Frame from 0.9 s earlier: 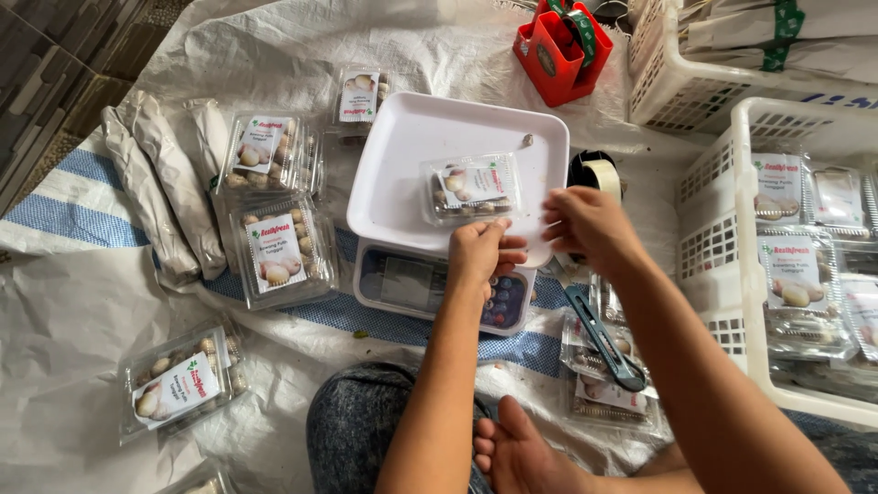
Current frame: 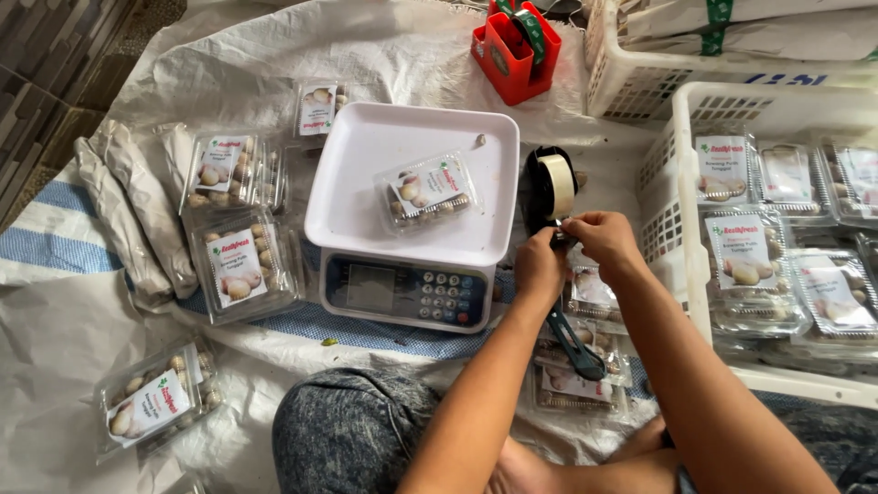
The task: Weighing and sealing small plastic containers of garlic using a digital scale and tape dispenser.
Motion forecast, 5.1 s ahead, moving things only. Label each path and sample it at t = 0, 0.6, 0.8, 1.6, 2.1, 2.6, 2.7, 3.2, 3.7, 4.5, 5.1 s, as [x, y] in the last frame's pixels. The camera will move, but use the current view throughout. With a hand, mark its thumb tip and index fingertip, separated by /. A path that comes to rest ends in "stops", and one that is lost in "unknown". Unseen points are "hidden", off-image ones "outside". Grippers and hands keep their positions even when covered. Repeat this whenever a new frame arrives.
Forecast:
strip of clear tape: hidden hidden hidden [568, 262] [506, 274] [516, 279] [512, 277] [506, 264] [461, 198] [438, 207] [451, 216]
left hand: [570, 247]/[569, 238] [561, 245]/[565, 232] [562, 246]/[564, 233] [566, 276]/[554, 259] [507, 278]/[519, 295] [497, 269]/[513, 283] [497, 265]/[511, 280] [376, 216]/[377, 209] [430, 244]/[437, 238] [400, 213]/[403, 213] [418, 208]/[423, 216]
right hand: [564, 225]/[568, 226] [575, 239]/[567, 249] [575, 239]/[565, 249] [579, 258]/[575, 264] [524, 333]/[518, 271] [549, 275]/[533, 258] [534, 271]/[523, 264] [525, 242]/[523, 248] [471, 180]/[477, 183] [469, 190]/[471, 192] [475, 219]/[478, 222]

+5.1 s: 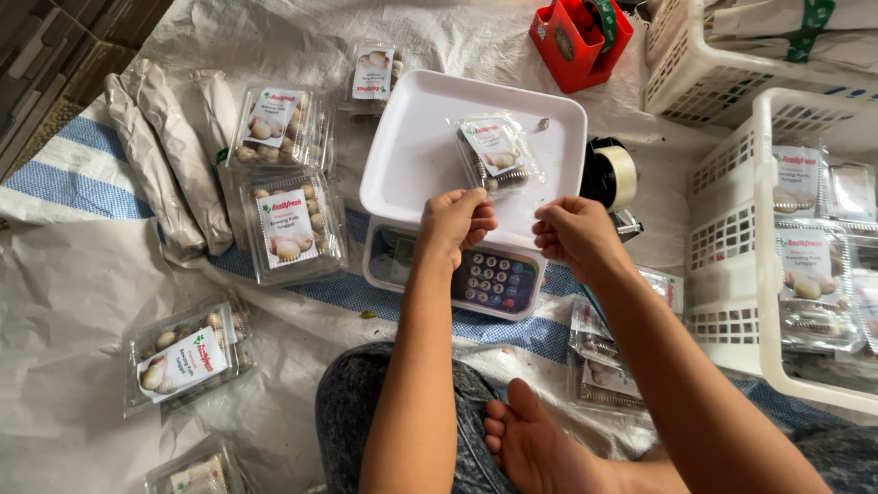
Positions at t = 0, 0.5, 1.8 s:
clear labeled garlic container: [495, 151] [507, 164] [506, 162]
left hand: [482, 194]/[485, 202] [512, 211]/[508, 218] [508, 209]/[507, 218]

